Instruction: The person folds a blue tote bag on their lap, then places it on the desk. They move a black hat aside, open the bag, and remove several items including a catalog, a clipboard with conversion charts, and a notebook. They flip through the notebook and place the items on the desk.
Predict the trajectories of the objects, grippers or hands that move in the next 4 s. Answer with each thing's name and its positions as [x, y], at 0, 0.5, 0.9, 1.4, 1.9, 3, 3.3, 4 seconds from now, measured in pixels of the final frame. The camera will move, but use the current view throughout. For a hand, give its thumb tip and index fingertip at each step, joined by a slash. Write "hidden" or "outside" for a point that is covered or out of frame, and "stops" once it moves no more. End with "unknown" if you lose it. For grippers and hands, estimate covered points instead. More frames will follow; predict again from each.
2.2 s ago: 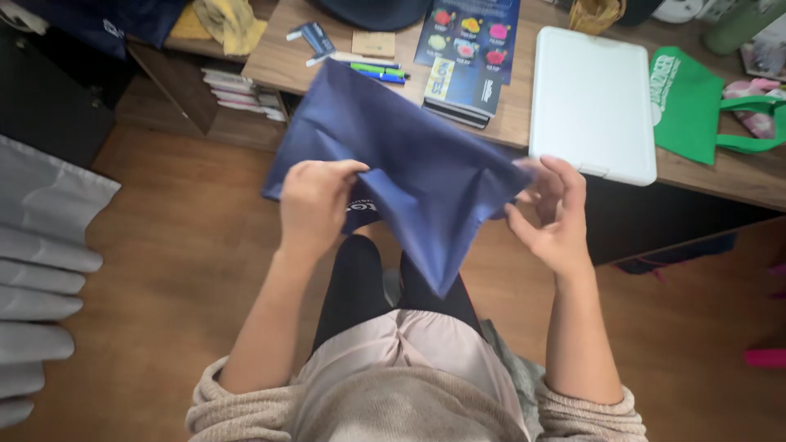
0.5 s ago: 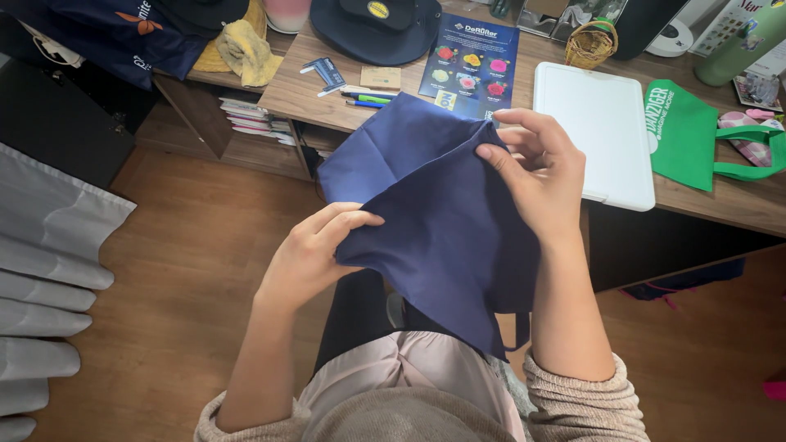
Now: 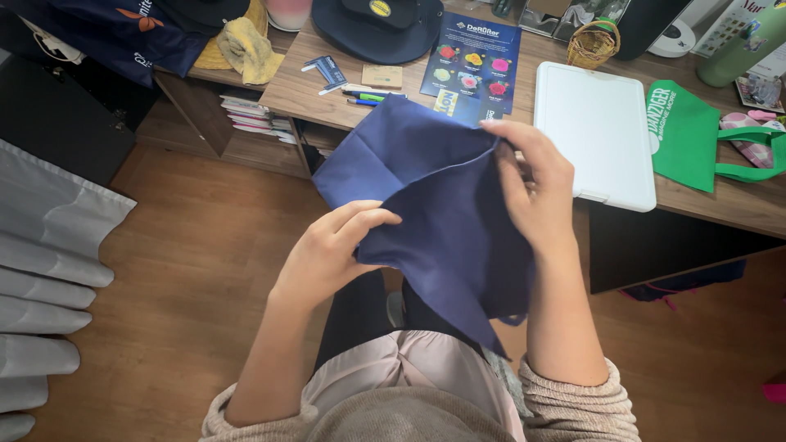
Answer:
navy blue tote bag: [430, 209] [427, 210] [433, 225] [424, 239] [433, 254] [423, 265] [425, 276] [421, 283]
left hand: [396, 262]/[397, 214] [461, 297]/[486, 285] [488, 305]/[516, 286] [471, 323]/[512, 266] [354, 238]/[321, 175] [345, 300]/[344, 291] [347, 317]/[352, 313] [360, 335]/[353, 300]
right hand: [500, 145]/[486, 126] [542, 168]/[537, 159] [562, 179]/[581, 177] [543, 189]/[546, 195] [526, 253]/[548, 202] [500, 315]/[507, 306] [501, 339]/[500, 328] [487, 343]/[496, 310]

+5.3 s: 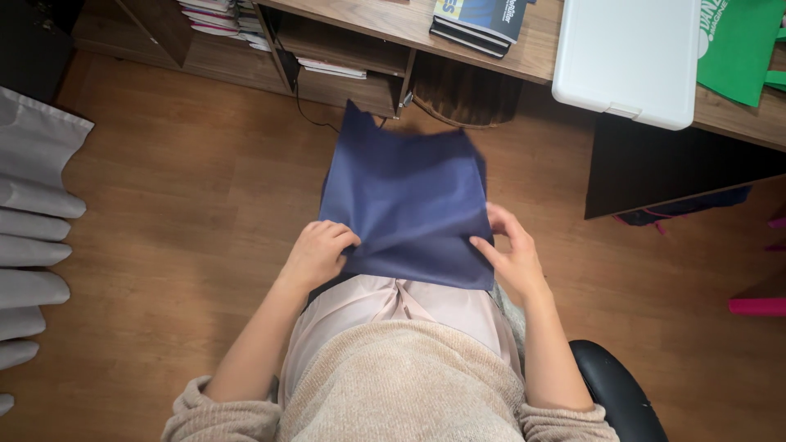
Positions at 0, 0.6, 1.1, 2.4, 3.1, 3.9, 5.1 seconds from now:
navy blue tote bag: [405, 206] [412, 201] [425, 198] [385, 190] [379, 185] [393, 199] [383, 194]
left hand: [343, 256]/[354, 246] [335, 274]/[345, 268] [437, 268]/[460, 255] [322, 257]/[302, 205] [340, 262]/[333, 231] [434, 298]/[449, 247] [431, 225]/[435, 219]
right hand: [471, 240]/[485, 203] [489, 293]/[479, 267] [479, 286]/[484, 251] [495, 189]/[496, 181] [520, 193]/[543, 160] [453, 250]/[448, 240] [459, 259]/[454, 254]

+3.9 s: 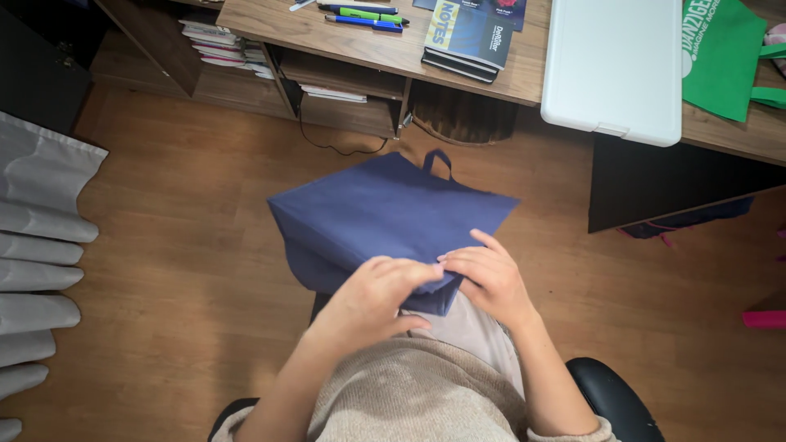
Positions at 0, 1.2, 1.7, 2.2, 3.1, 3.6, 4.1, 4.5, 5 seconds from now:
left hand: [428, 323]/[439, 274] [425, 251]/[427, 246] [408, 242]/[412, 232] [391, 251]/[396, 228] [408, 265]/[431, 246] [419, 286]/[423, 275] [423, 274]/[416, 280] [332, 261]/[343, 255] [323, 302]/[331, 293]
right hand: [447, 275]/[441, 265] [453, 284]/[448, 279] [421, 287]/[427, 238] [422, 278]/[412, 270] [425, 265]/[422, 251] [464, 261]/[460, 247] [465, 276]/[483, 248] [479, 269]/[489, 249] [482, 256]/[477, 244]

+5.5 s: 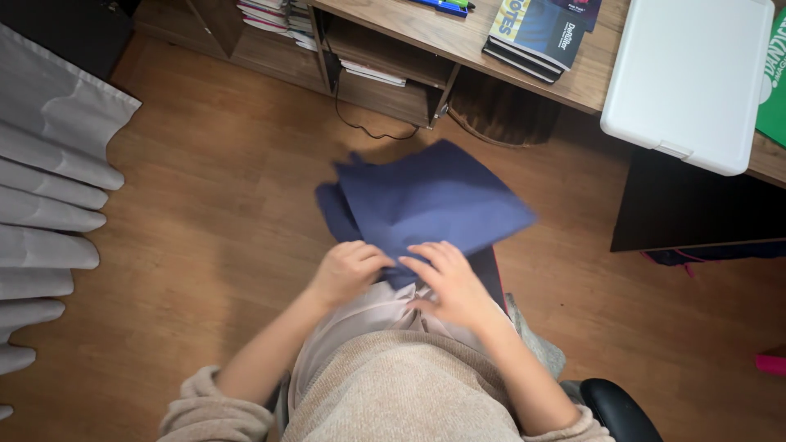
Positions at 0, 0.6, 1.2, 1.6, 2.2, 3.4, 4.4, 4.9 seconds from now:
navy blue tote bag: [424, 206] [443, 214] [460, 215] [472, 219] [453, 219] [487, 216] [481, 215] [495, 224]
left hand: [381, 263]/[388, 264] [357, 213]/[329, 215] [362, 215]/[360, 208] [387, 234]/[374, 221] [373, 226]/[367, 221] [493, 276]/[502, 259] [439, 245]/[443, 220] [449, 221]/[449, 219]
right hand: [403, 306]/[402, 259] [519, 270]/[521, 268] [552, 270]/[551, 264] [558, 272]/[562, 267] [549, 274]/[558, 272] [573, 240]/[567, 240] [514, 290]/[514, 277] [518, 307]/[514, 292]

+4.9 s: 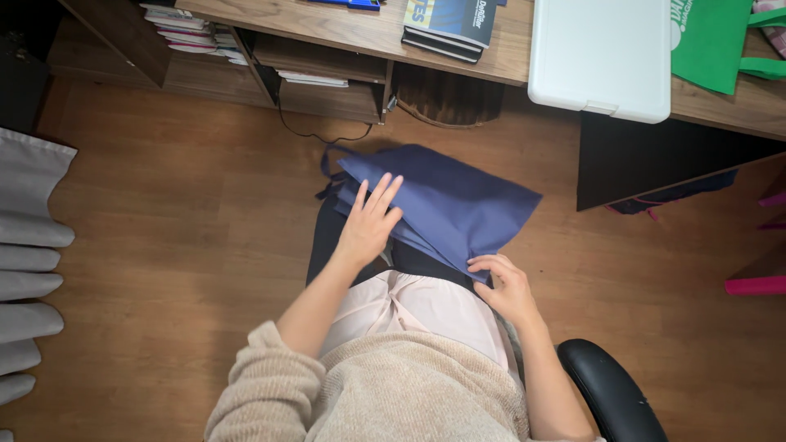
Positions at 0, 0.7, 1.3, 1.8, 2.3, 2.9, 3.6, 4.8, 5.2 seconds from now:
navy blue tote bag: [440, 209] [421, 234] [403, 236] [406, 227] [412, 235] [419, 232] [417, 211] [420, 224] [397, 229]
left hand: [394, 215]/[395, 213] [381, 286]/[380, 289] [335, 190]/[324, 201] [320, 224]/[311, 217] [336, 263]/[318, 253] [332, 261]/[335, 256] [364, 280]/[367, 261] [358, 285]/[366, 283] [337, 271]/[352, 241]
right hand: [477, 286]/[469, 272] [486, 274]/[490, 284] [472, 247]/[473, 235] [489, 224]/[488, 226] [497, 229]/[504, 226] [407, 307]/[378, 285] [415, 261]/[396, 253] [488, 249]/[525, 237] [464, 269]/[467, 266]

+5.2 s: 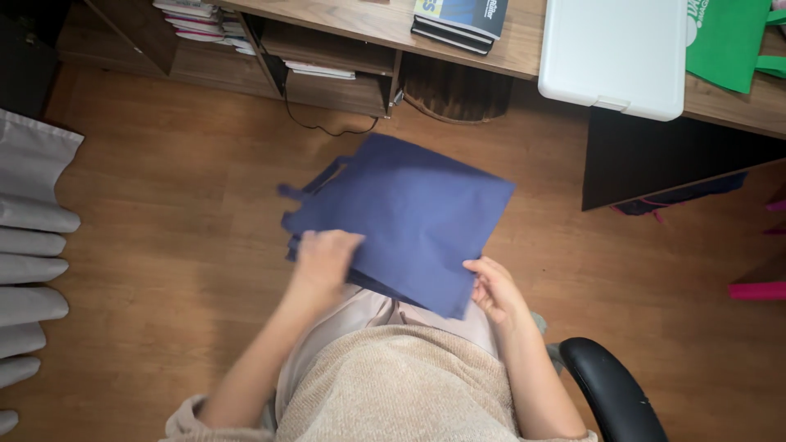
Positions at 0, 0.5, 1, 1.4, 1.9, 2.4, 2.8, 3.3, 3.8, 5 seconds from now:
navy blue tote bag: [403, 225] [402, 221] [372, 245] [365, 246] [367, 234] [380, 259] [374, 260] [382, 259] [383, 252] [388, 240]
left hand: [342, 265]/[358, 235] [326, 284]/[368, 266] [302, 307]/[318, 309] [286, 298]/[293, 296] [288, 285]/[296, 277] [299, 296]/[315, 295] [297, 291]/[314, 293] [303, 295]/[316, 293] [315, 279]/[324, 274] [328, 264]/[319, 263]
right hand: [469, 267]/[472, 264] [462, 265]/[504, 215] [466, 259]/[493, 187] [452, 301]/[462, 288] [438, 286]/[429, 273] [466, 271]/[450, 267] [405, 243]/[409, 240] [512, 204]/[516, 202] [465, 272]/[445, 245] [460, 238]/[479, 224]

